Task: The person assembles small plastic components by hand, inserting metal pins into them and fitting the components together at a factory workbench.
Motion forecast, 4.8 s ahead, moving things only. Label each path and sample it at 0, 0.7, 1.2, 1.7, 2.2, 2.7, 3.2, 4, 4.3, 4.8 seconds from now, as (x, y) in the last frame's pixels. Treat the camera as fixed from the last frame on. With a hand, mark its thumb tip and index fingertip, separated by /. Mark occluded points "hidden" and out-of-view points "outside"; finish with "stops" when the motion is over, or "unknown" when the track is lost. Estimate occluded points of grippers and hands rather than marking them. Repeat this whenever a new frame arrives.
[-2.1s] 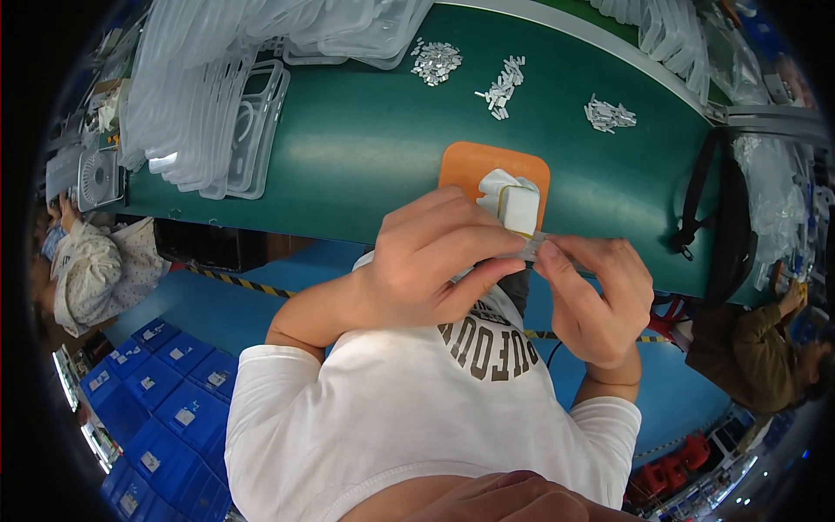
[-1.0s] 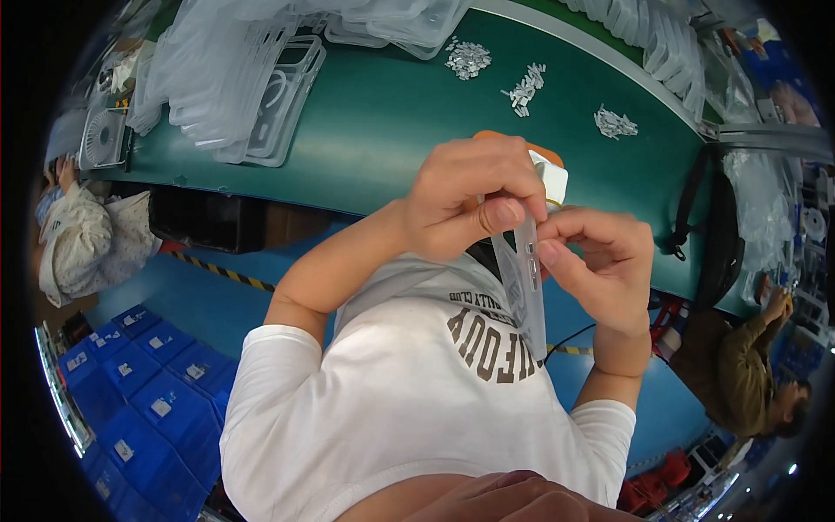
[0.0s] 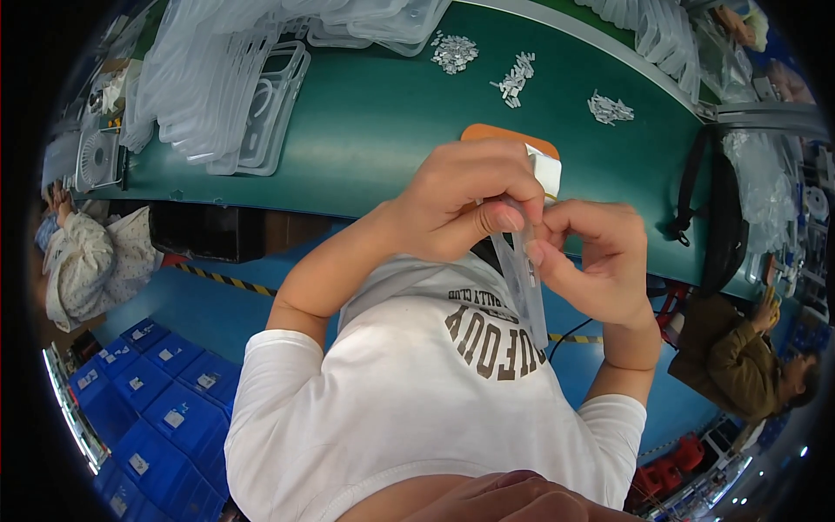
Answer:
clear plastic phone case: (523, 271) (518, 268) (513, 261) (507, 229) (578, 224) (571, 215) (609, 118) outside hidden hidden
left hand: (532, 229)/(527, 213) (513, 213)/(515, 204) (513, 212)/(517, 197) (527, 186)/(535, 153) (555, 224)/(582, 199) (553, 203)/(557, 194) (564, 241)/(571, 77) unknown
right hand: (533, 242)/(536, 239) (528, 253)/(525, 248) (529, 270)/(529, 264) (511, 261)/(536, 213) (598, 191)/(572, 167) (599, 189)/(576, 163) (652, 170)/(658, 117) (606, 190)/(612, 179) (588, 193)/(589, 186) (584, 196)/(585, 191)

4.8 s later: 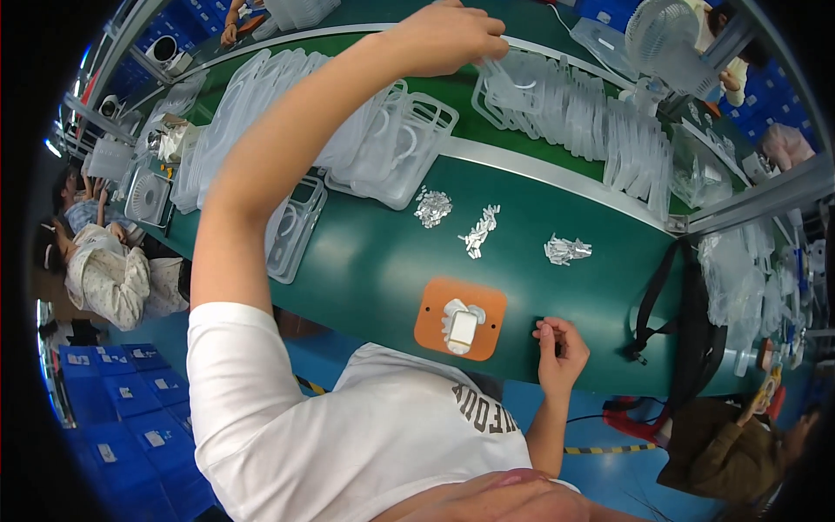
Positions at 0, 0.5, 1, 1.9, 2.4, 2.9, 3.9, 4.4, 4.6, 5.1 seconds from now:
clear plastic phone case: (502, 76) (430, 390) (450, 394) (460, 390) (466, 364) (477, 352) (472, 374) (471, 375) (471, 367) (481, 388)
small silver metal pin: hidden hidden (576, 256) (473, 349) hidden hidden hidden hidden hidden hidden
left hand: (473, 60)/(491, 51) (395, 395)/(424, 395) (455, 380)/(455, 366) (461, 354)/(471, 335) (444, 370)/(457, 347) (446, 355)/(464, 336) (442, 366)/(441, 357) (445, 368)/(443, 354) (445, 366)/(451, 348) (431, 389)/(430, 359)
right hand: (544, 325)/(546, 320) (575, 273)/(581, 267) (575, 259)/(578, 256) (484, 353)/(488, 340) (478, 389)/(489, 366) (490, 363)/(498, 349) (484, 374)/(478, 368) (478, 376)/(479, 371) (471, 380)/(475, 371) (472, 409)/(512, 344)

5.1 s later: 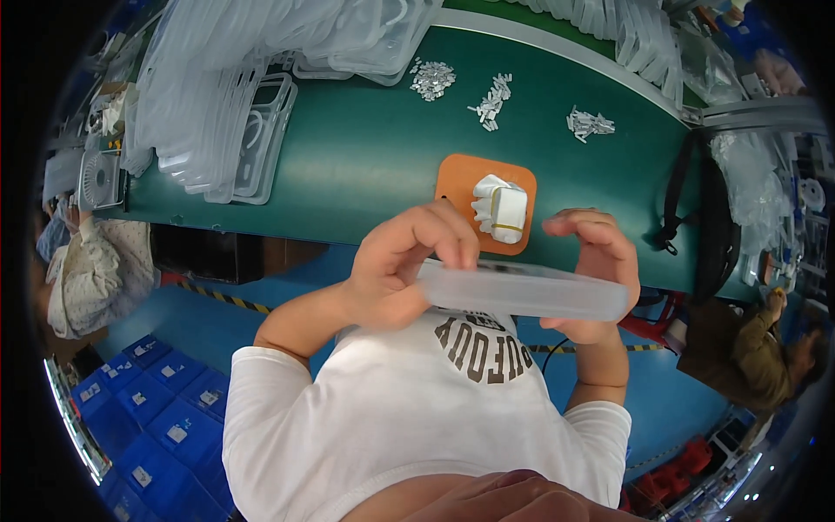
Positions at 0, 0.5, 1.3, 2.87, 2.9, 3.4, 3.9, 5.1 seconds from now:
clear plastic phone case: (522, 290) (497, 254) (487, 253) (514, 245) (514, 245) (516, 250) (516, 269) (494, 288)
small silver metal pin: hidden hidden (490, 133) (490, 133) (490, 133) (490, 133) (494, 136) (510, 240)
left hand: (466, 301)/(466, 258) (454, 266)/(472, 241) (462, 260)/(470, 234) (494, 260)/(505, 234) (494, 258)/(505, 234) (502, 259)/(512, 238) (498, 295)/(506, 280) (488, 254)/(505, 231)
right hand: (524, 318)/(565, 227) (537, 230)/(541, 203) (526, 139)/(528, 138) (530, 261)/(540, 242) (531, 261)/(540, 242) (532, 256)/(541, 241) (503, 138)/(501, 127) (506, 259)/(525, 234)

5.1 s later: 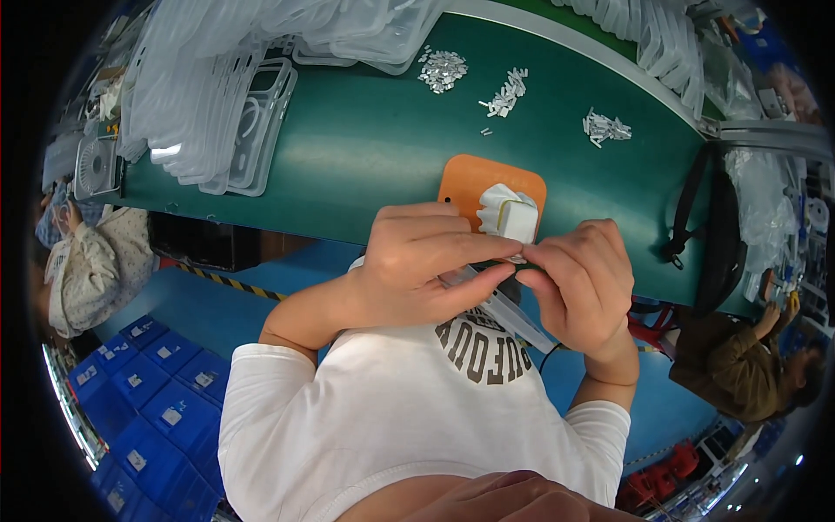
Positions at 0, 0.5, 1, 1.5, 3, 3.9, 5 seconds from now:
clear plastic phone case: (496, 303) (522, 264) (523, 260) (523, 260) (496, 291) (518, 272) (513, 255)
left hand: (492, 265)/(512, 245) (507, 290)/(513, 253) (509, 288)/(516, 250) (512, 279)/(516, 247) (488, 264)/(500, 247) (511, 291)/(524, 270) (508, 262)/(506, 234)
right hand: (511, 273)/(534, 249) (544, 290)/(543, 268) (549, 279)/(548, 261) (550, 280)/(545, 258) (529, 252)/(544, 240) (522, 300)/(535, 271) (541, 272)/(539, 257)

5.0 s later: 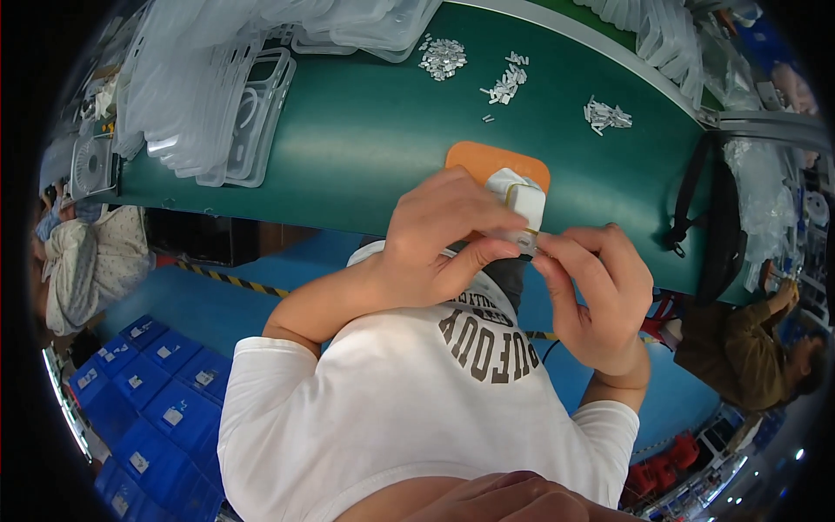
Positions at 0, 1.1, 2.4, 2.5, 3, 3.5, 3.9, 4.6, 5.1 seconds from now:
clear plastic phone case: (517, 243) (509, 305) (510, 290) (509, 291) (512, 254) (574, 227) (564, 224) hidden outside
left hand: (512, 250)/(510, 222) (507, 260)/(520, 242) (501, 228)/(505, 211) (498, 229)/(503, 211) (528, 204)/(544, 127) (550, 232)/(573, 207) (548, 225)/(562, 202) unknown
right hand: (545, 260)/(544, 245) (529, 281)/(519, 255) (535, 273)/(517, 265) (531, 276)/(515, 265) (561, 265)/(565, 214) (595, 197)/(565, 169) (589, 190)/(560, 167) (602, 126)/(600, 75) (608, 171)/(609, 156)

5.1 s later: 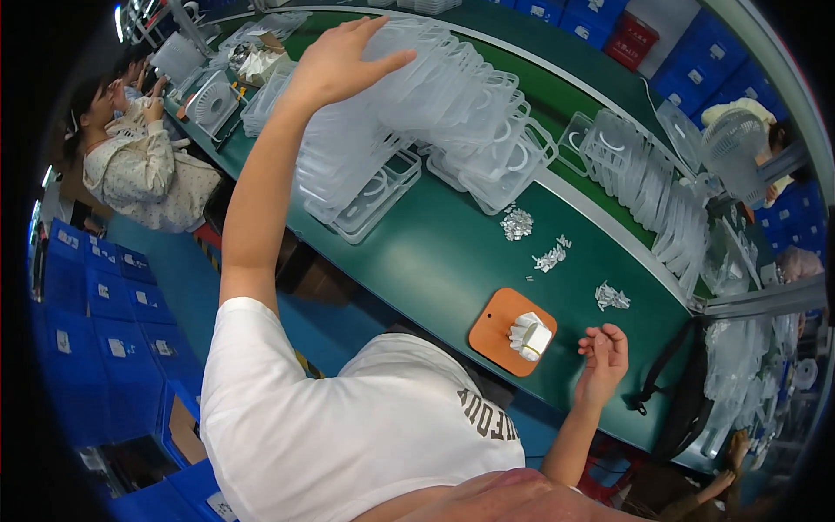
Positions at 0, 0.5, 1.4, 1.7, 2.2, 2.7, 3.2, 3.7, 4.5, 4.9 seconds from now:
clear plastic phone case: (584, 146) (580, 144) (638, 165) (473, 376) (482, 408) (501, 402) (512, 380) (516, 367) (514, 375) (510, 388)
small silver metal pin: hidden hidden hidden hidden (586, 329) (528, 363) hidden hidden hidden hidden
left hand: (407, 57)/(381, 15) (557, 114)/(563, 120) (578, 129)/(631, 133) (448, 360)/(489, 379) (495, 380)/(508, 368) (511, 364)/(532, 351) (499, 374)/(527, 356) (497, 358)/(527, 352) (498, 369)/(515, 350) (494, 377)/(507, 362)
right hand: (601, 335)/(605, 325) (560, 347)/(565, 343) (569, 342)/(572, 336) (602, 323)/(608, 319) (584, 335)/(590, 334) (524, 368)/(541, 359) (518, 408)/(545, 380) (532, 378)/(547, 363) (540, 380)/(546, 371) (530, 392)/(531, 388)

